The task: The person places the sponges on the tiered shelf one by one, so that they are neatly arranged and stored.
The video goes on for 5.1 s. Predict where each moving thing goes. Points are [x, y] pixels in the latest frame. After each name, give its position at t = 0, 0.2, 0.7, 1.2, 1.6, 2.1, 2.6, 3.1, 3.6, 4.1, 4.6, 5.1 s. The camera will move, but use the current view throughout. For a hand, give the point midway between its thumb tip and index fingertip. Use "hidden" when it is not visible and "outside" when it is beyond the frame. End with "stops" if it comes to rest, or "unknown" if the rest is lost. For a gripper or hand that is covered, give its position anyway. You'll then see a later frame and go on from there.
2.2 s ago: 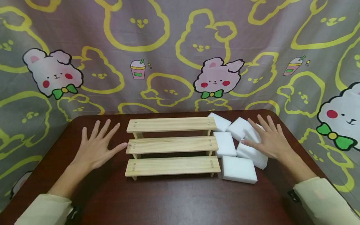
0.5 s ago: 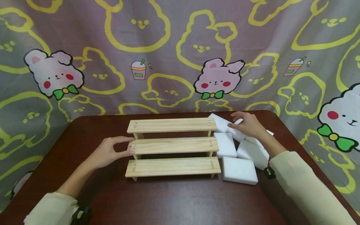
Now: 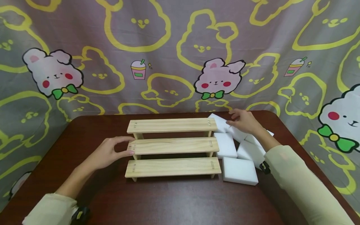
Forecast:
white rectangular sponge: [220, 122] [220, 122] [220, 122] [219, 123] [217, 123] [218, 120] [220, 114] [220, 109] [215, 107] [208, 108] [198, 112] [189, 115]
right hand: [228, 118] [226, 118] [223, 123] [220, 124] [219, 125] [222, 121] [225, 115] [225, 111] [221, 108] [214, 110] [204, 113] [195, 116]

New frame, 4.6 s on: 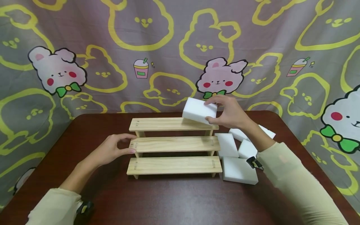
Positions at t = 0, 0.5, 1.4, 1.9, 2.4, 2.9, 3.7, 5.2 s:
white rectangular sponge: [200, 111] [191, 114] [178, 116] [174, 116] [169, 117] [160, 118] [157, 119] [157, 119]
right hand: [206, 112] [197, 115] [184, 117] [180, 117] [174, 118] [165, 119] [161, 121] [188, 113]

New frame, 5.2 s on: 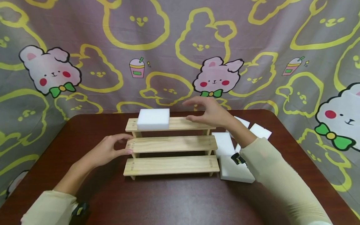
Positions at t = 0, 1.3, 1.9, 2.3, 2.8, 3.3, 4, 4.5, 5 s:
white rectangular sponge: [241, 124] [241, 124] [241, 124] [235, 128] [236, 125] [237, 125] [234, 124] [235, 121] [236, 114]
right hand: [185, 113] [229, 118] [239, 120] [239, 124] [241, 121] [244, 122] [239, 123] [241, 122] [242, 115]

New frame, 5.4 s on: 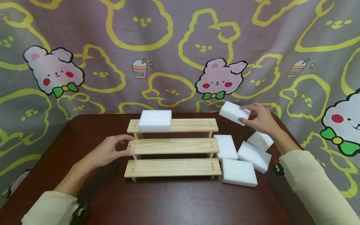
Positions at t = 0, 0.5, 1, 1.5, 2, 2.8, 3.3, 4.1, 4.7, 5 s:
white rectangular sponge: [235, 113] [231, 112] [225, 110] [220, 109] [213, 109] [198, 116] [194, 119] stops
right hand: [240, 115] [238, 114] [232, 112] [227, 111] [220, 111] [204, 118] [200, 120] stops

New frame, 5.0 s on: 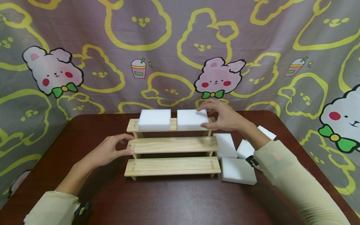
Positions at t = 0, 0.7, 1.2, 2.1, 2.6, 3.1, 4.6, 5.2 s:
white rectangular sponge: [226, 145] [226, 145] [226, 145] [225, 144] [226, 138] [226, 133] [229, 124] [228, 120]
right hand: [199, 120] [219, 115] [230, 122] [224, 142] [229, 135] [232, 131] [234, 125] [235, 122]

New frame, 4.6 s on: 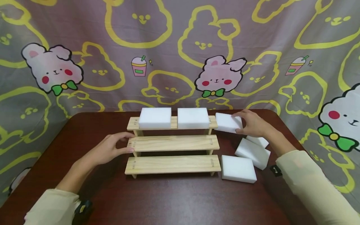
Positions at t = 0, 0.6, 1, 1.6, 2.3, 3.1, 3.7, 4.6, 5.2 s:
white rectangular sponge: [229, 123] [229, 119] [230, 119] [234, 111] [228, 109] [217, 113] [206, 118] [188, 130] [174, 138]
right hand: [234, 124] [235, 121] [238, 119] [242, 112] [237, 110] [227, 115] [216, 120] [197, 132] [184, 140]

